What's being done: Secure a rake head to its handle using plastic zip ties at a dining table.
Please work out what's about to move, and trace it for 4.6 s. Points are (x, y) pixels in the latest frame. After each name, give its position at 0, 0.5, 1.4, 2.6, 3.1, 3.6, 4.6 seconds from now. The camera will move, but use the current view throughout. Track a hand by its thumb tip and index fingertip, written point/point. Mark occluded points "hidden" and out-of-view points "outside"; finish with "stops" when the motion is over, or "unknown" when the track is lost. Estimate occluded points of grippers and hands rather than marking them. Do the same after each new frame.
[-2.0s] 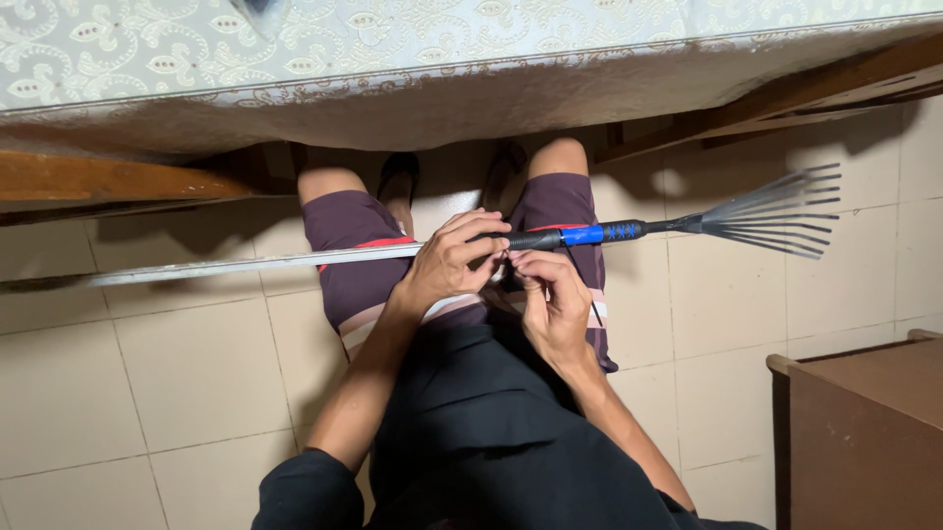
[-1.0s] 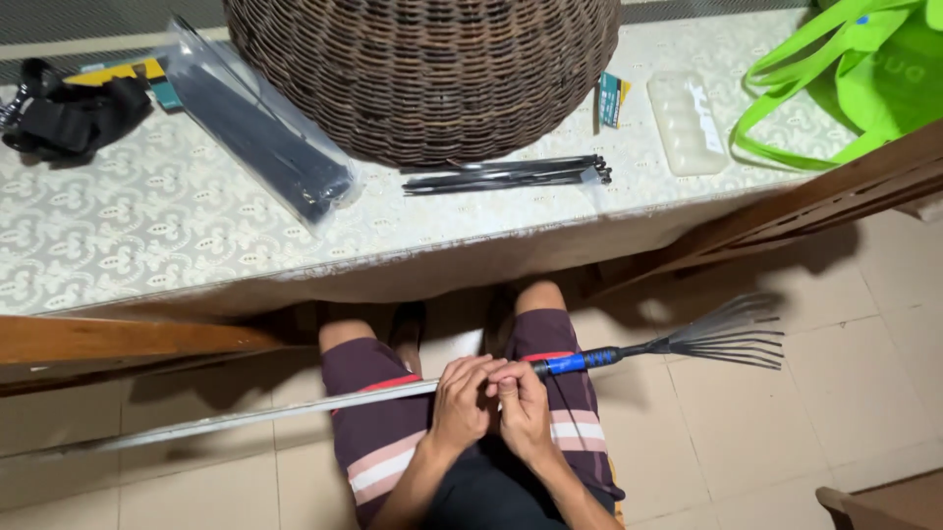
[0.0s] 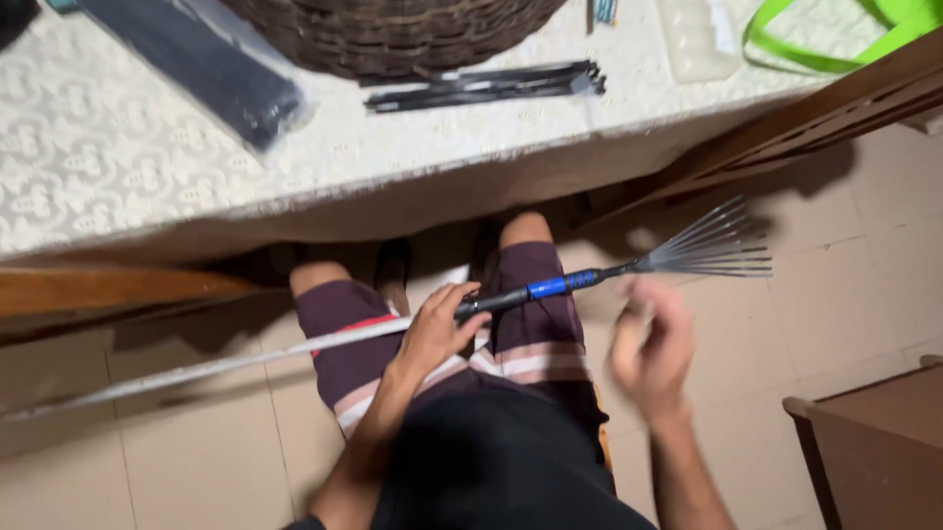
black zip tie: hidden hidden hidden hidden (460, 81) (528, 80) (642, 463)
right hand: (627, 304)/(637, 285) (512, 316)/(510, 277) (513, 309)/(510, 275) (512, 76)/(518, 65) (519, 48)/(525, 43) (561, 102)/(557, 87) (611, 418)/(589, 405)

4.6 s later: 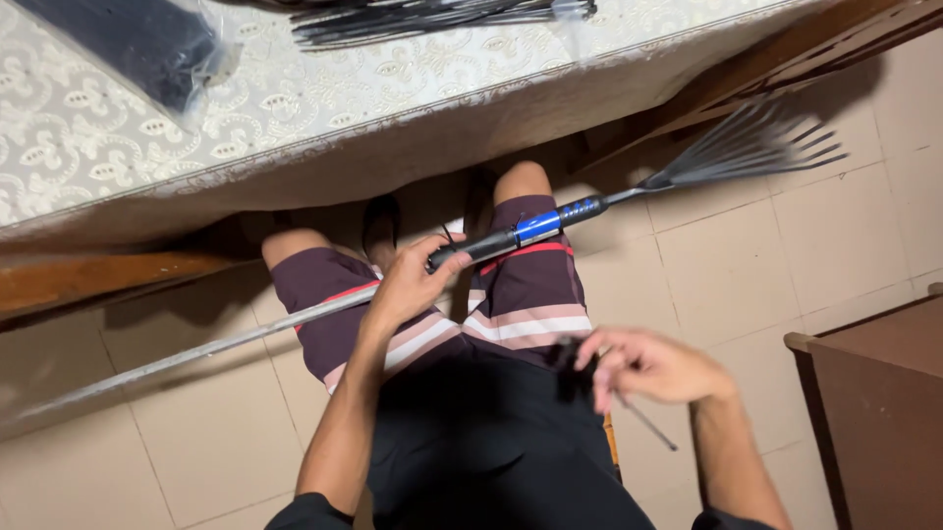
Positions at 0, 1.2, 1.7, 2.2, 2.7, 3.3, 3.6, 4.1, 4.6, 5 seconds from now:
rake with blue-black grip and long metal pole: (494, 244) (507, 255) (509, 269) stops
black zip tie: (445, 240) (460, 254) (466, 268) (472, 283) (479, 297) (480, 296) (478, 298) hidden hidden hidden
black zip tie: (642, 418) (503, 315) (509, 324) (501, 290) (509, 272) (508, 272) (509, 272) (503, 269) (498, 284) (502, 283)
left hand: (468, 258)/(460, 240) (494, 253)/(492, 242) (493, 256)/(490, 249) (496, 265)/(500, 254) (498, 268)/(504, 254) (497, 267)/(503, 251) (497, 269)/(504, 254) (492, 277)/(505, 249) (498, 294)/(503, 279) (502, 290)/(505, 279)
right hand: (610, 373)/(586, 361) (500, 276)/(492, 278) (520, 335)/(504, 305) (507, 297)/(503, 289) (515, 283)/(519, 277) (514, 284)/(519, 278) (510, 282)/(517, 275) (514, 287)/(516, 274) (511, 304)/(504, 287) (519, 302)/(507, 286)

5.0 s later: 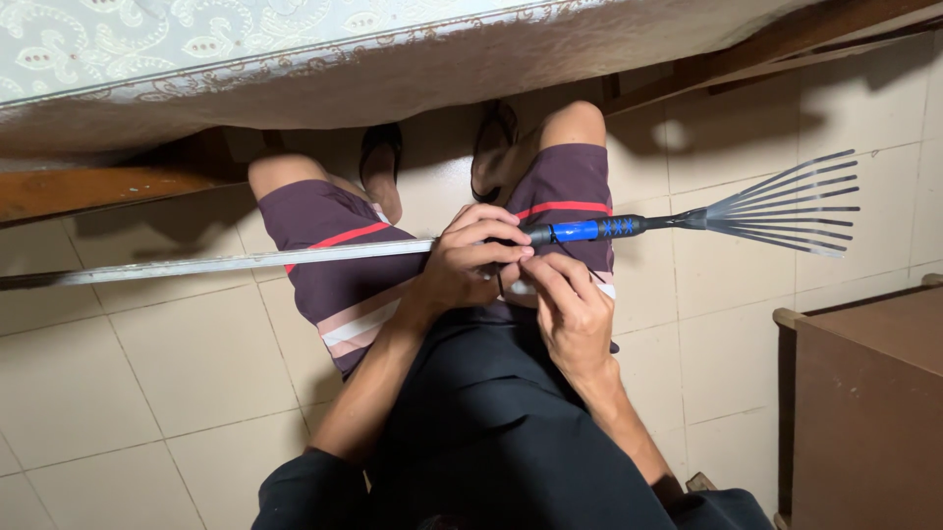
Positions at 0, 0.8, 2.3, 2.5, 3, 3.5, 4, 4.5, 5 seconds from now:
left hand: (520, 263)/(526, 252) (519, 256)/(520, 248) (503, 249)/(515, 224) (509, 252)/(520, 224) (511, 252)/(518, 232) (515, 248)/(515, 231) (514, 246)/(512, 228) (514, 246)/(518, 236) (513, 253)/(515, 242)
right hand: (538, 279)/(528, 261) (545, 288)/(526, 266) (520, 306)/(519, 296) (520, 307)/(519, 295) (528, 290)/(529, 282) (547, 281)/(547, 276) (542, 282)/(544, 277) stops

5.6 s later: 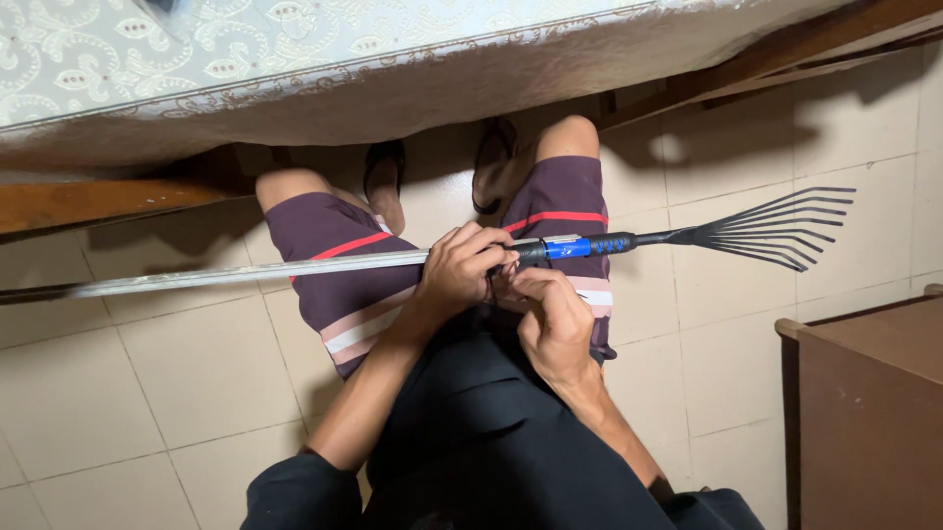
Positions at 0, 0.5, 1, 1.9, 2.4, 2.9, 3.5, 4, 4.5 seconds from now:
black zip tie: hidden (497, 284) (493, 258) (488, 265) (485, 268) hidden hidden hidden hidden
black zip tie: (513, 268) (514, 266) (512, 250) (505, 249) (505, 256) (502, 244) hidden hidden hidden
left hand: (508, 265)/(508, 259) (511, 267)/(511, 246) (514, 267)/(512, 238) (506, 255)/(512, 238) (506, 271)/(507, 249) (491, 251)/(490, 222) (479, 252)/(482, 243) (478, 275)/(483, 267) (490, 270)/(493, 275)
right hand: (542, 305)/(526, 285) (531, 298)/(517, 287) (512, 319)/(529, 312) (514, 253)/(515, 245) (524, 260)/(514, 259) (508, 296)/(520, 278) (487, 260)/(489, 233) (488, 275)/(486, 250) (497, 273)/(486, 244)

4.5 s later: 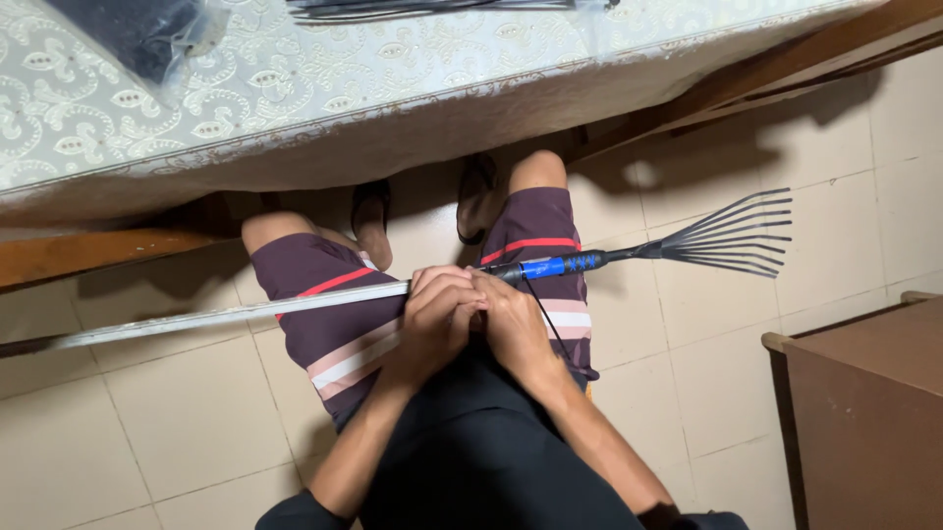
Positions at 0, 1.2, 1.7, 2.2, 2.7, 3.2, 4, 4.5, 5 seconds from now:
rake with blue-black grip and long metal pole: (507, 274) (512, 268) (522, 266) (523, 261) (512, 268) stops
left hand: (474, 296)/(477, 301) (486, 292)/(491, 263) (532, 279)/(535, 255) (528, 274)/(532, 255) (514, 268)/(519, 252) (491, 288)/(498, 257) (489, 288)/(502, 263) (487, 285)/(502, 261) (490, 280)/(498, 274)
right hand: (483, 297)/(472, 270) (491, 301)/(484, 294) (579, 306)/(644, 302) (550, 287)/(543, 267) (584, 317)/(604, 236) (534, 282)/(530, 264) (525, 271)/(530, 267) (532, 267)/(531, 263) (535, 274)/(533, 274)

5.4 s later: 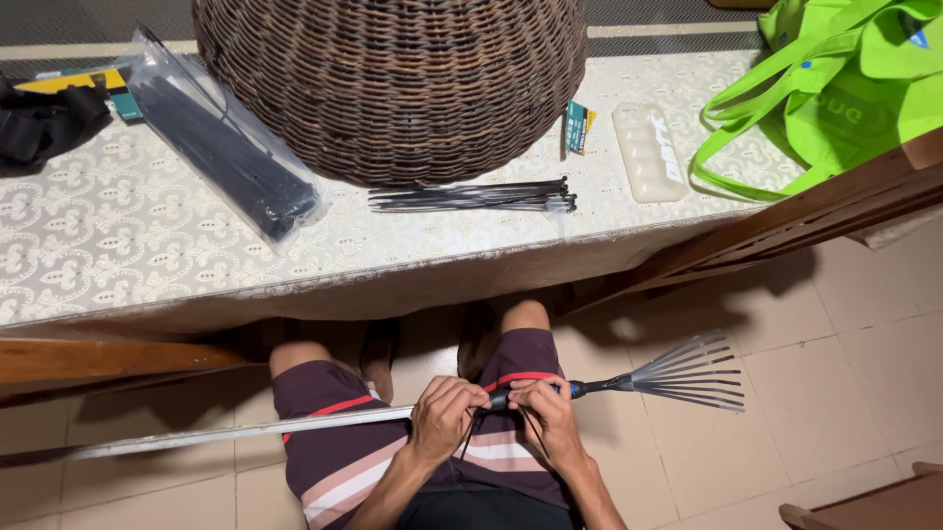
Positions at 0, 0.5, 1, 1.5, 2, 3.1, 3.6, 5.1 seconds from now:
rake with blue-black grip and long metal pole: (498, 397) (499, 404) (500, 402) (500, 401) (488, 397) (488, 385) (491, 391) (496, 417)
black zip tie: hidden hidden hidden hidden hidden hidden (445, 378) (456, 422)
black zip tie: (470, 431) (476, 428) (476, 438) hidden hidden (474, 388) (476, 393) (481, 422)
black zip tie: hidden hidden (455, 188) (486, 186) (605, 350) (523, 420) (530, 433) (541, 415)
left hand: (478, 400)/(481, 401) (485, 418)/(482, 381) (477, 420)/(479, 399) (478, 418)/(477, 393) (463, 418)/(469, 385) (448, 416)/(475, 378) (523, 369)/(529, 368) (529, 396)/(540, 386)
right hand: (517, 405)/(513, 403) (571, 297)/(568, 276) (509, 182)/(505, 169) (538, 192)/(544, 179) (619, 383)/(615, 369) (528, 384)/(515, 369) (528, 392)/(518, 370) (543, 428)/(545, 424)

